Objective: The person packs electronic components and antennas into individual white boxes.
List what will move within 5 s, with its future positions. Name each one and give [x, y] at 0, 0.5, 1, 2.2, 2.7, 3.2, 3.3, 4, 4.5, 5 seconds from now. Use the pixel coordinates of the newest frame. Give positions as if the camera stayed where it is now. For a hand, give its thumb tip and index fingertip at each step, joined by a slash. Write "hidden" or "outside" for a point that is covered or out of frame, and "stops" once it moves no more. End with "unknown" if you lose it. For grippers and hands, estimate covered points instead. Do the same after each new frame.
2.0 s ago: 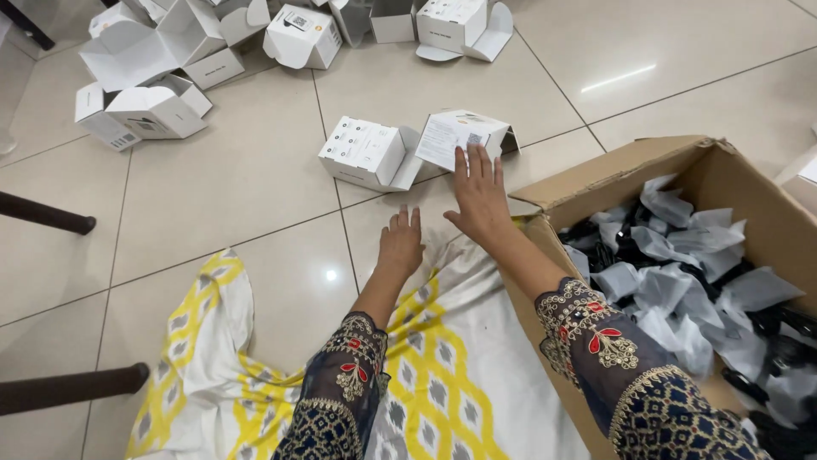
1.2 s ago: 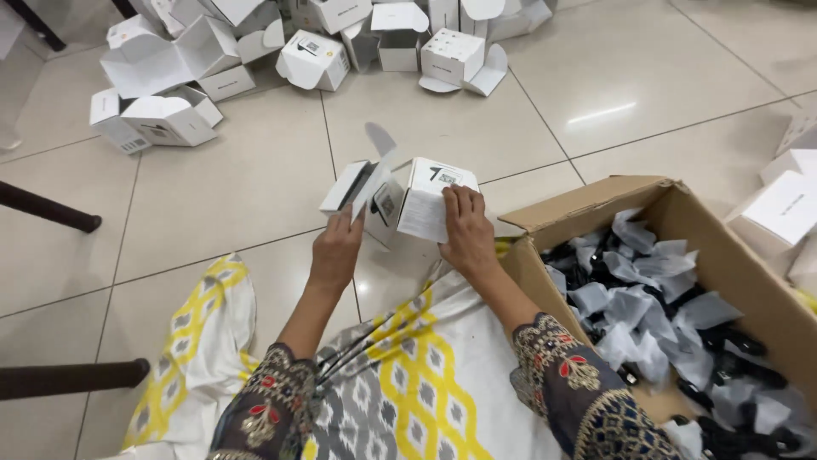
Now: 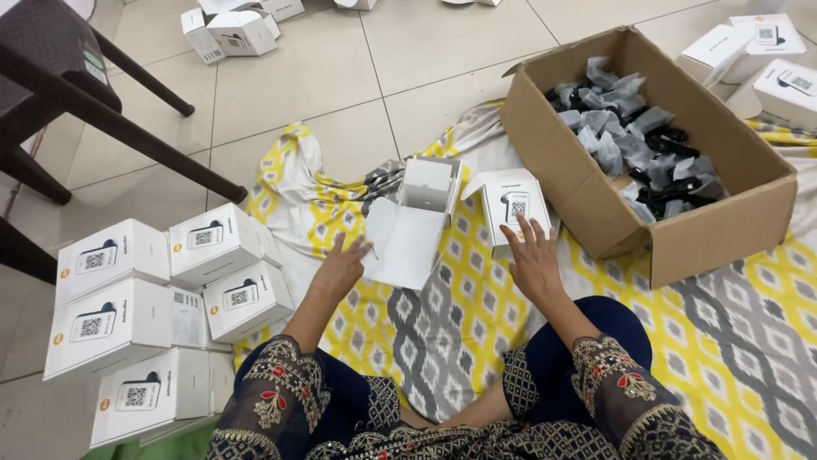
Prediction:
white product box with QR code print: [423, 202] [428, 177] [441, 182] [415, 253] [412, 254] [414, 253] [417, 252] [422, 253] stops
white product box with QR code print: [513, 208] [535, 200] stops
left hand: [349, 276]/[346, 282] [456, 210]/[447, 201] [432, 217]/[433, 215] [420, 295]/[403, 245] [414, 293]/[410, 249] [409, 267]/[402, 239] [405, 267]/[407, 249] [396, 248]/[403, 233] [398, 258]/[404, 245] [406, 250]/[396, 224]
right hand: [512, 265]/[503, 227] [516, 244]/[508, 244] [518, 246]/[505, 238] [440, 282]/[454, 263] [436, 273]/[443, 249] [442, 275]/[446, 254] [439, 284]/[436, 276] [445, 297]/[425, 275] [441, 295]/[434, 271] [440, 299]/[426, 276]

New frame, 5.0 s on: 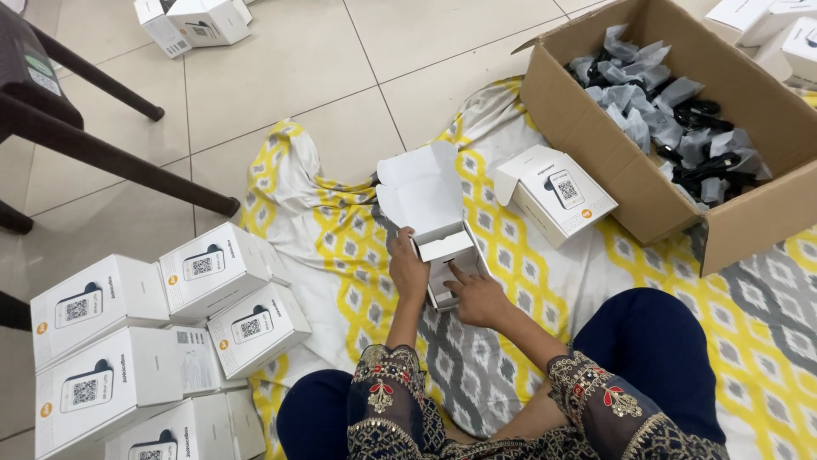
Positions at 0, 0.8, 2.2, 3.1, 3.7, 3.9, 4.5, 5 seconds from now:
white product box with QR code print: [446, 253] [460, 244] stops
plastic-wrapped power adapter: hidden hidden [656, 177] [533, 259] [482, 272] [468, 274] [479, 279] [482, 283]
left hand: [424, 257]/[412, 231] [585, 155]/[589, 131] [642, 179]/[644, 171] [538, 262]/[526, 248] [472, 270]/[461, 272] [463, 279]/[453, 271] [467, 296]/[467, 268] [532, 265]/[518, 247]
right hand: [466, 307]/[447, 283] [654, 145]/[649, 130] [678, 182]/[674, 165] [551, 273]/[553, 235] [495, 284]/[499, 258] [488, 282]/[485, 259] [502, 285]/[485, 264] [553, 278]/[561, 251]

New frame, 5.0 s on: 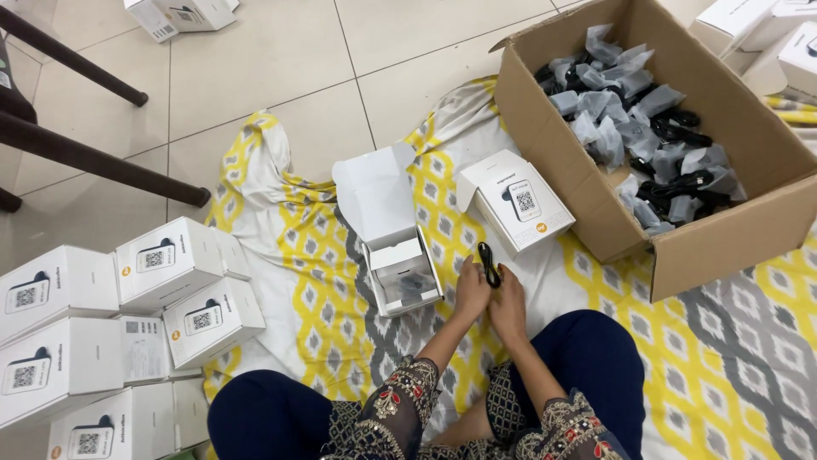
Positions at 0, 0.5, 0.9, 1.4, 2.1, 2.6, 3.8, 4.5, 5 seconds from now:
white product box with QR code print: [398, 261] [398, 261] [398, 261] [398, 261] [408, 261] [423, 271] [419, 283] [420, 286] [423, 270]
coiled black cable: [488, 264] [470, 261] [414, 278] [420, 285] [420, 285] [420, 285] [420, 285] hidden hidden
left hand: [481, 274]/[470, 254] [470, 286]/[469, 264] [398, 304]/[404, 289] [368, 257]/[363, 239] [344, 264]/[372, 245] [378, 275]/[390, 263] [397, 249]/[391, 232] [412, 274]/[389, 248] [401, 257]/[398, 257]
right hand: [493, 291]/[503, 264] [469, 292]/[474, 270] [408, 315]/[409, 297] [438, 219]/[442, 213] [465, 200]/[453, 202] [471, 241]/[462, 236] [491, 226]/[464, 238] [438, 308]/[442, 258] [442, 277]/[460, 245]

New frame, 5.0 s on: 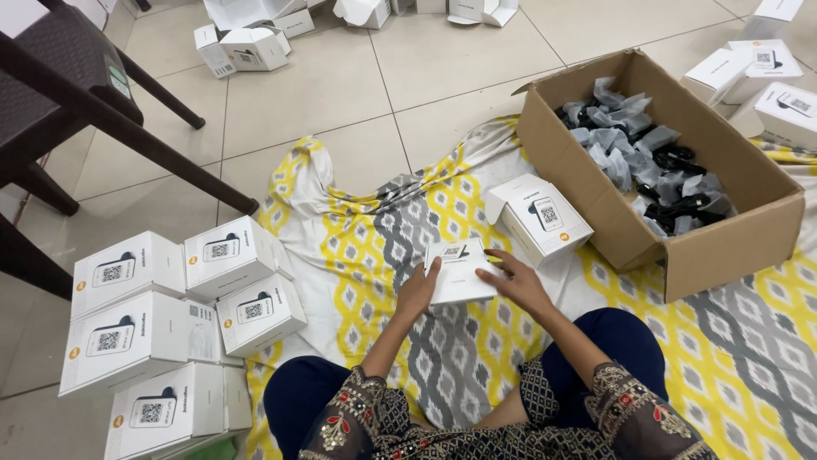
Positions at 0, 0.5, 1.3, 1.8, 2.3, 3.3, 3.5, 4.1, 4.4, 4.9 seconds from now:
white product box with QR code print: [458, 272] [472, 267] [473, 272] [473, 277] [472, 276] [293, 285] [235, 308] [235, 310] [234, 307] [230, 315]
left hand: [437, 261]/[429, 266] [441, 252]/[439, 247] [444, 260]/[440, 254] [455, 253]/[456, 245] [455, 275]/[439, 246] [257, 301]/[247, 301] [219, 333]/[192, 346] [216, 349]/[231, 337] [221, 345]/[237, 330] [292, 276]/[257, 270]
right hand: [478, 277]/[490, 253] [492, 255]/[499, 251] [500, 245]/[501, 248] [495, 262]/[488, 243] [491, 275]/[512, 248] [318, 261]/[305, 243] [253, 274]/[239, 263] [233, 301]/[250, 253] [239, 301]/[269, 283] [314, 292]/[320, 281]

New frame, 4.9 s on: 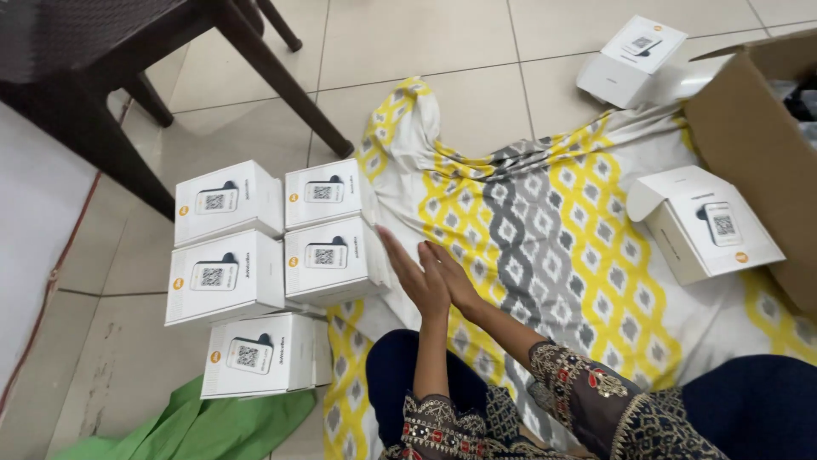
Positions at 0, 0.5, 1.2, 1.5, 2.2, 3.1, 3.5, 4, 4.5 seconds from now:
white product box with QR code print: [705, 225] [705, 225] [715, 237] [678, 250] [648, 302] [659, 306] [640, 302] [642, 298] [637, 295]
left hand: [420, 244]/[382, 229] [649, 270]/[624, 234] [674, 201]/[642, 194] [632, 264]/[617, 256] [651, 327]/[645, 317] [691, 273]/[684, 269] [670, 269]/[632, 224] [628, 355]/[621, 281] [593, 289]/[605, 268]
right hand: [426, 259]/[427, 245] [674, 253]/[672, 234] [745, 276]/[757, 281] [754, 268]/[754, 264] [658, 347]/[683, 302] [646, 342]/[690, 289] [638, 335]/[682, 289] [668, 340]/[686, 292] [659, 334]/[684, 295]

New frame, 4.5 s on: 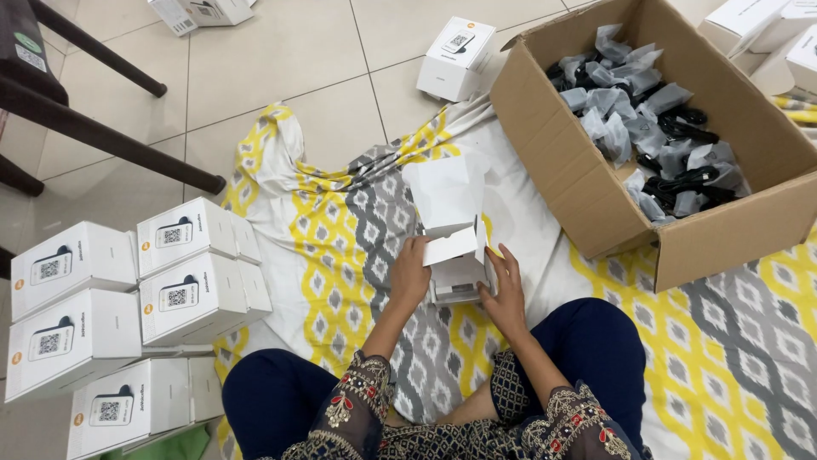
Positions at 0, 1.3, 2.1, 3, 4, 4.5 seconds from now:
left hand: [422, 261]/[428, 239] [423, 251]/[423, 238] [432, 249]/[422, 225] [432, 242]/[429, 230] [425, 240]/[422, 228] [413, 251]/[414, 222]
right hand: [480, 286]/[488, 248] [478, 287]/[481, 246] [479, 291]/[492, 243] [472, 291]/[439, 260] [484, 285]/[476, 248] [487, 263]/[493, 229]

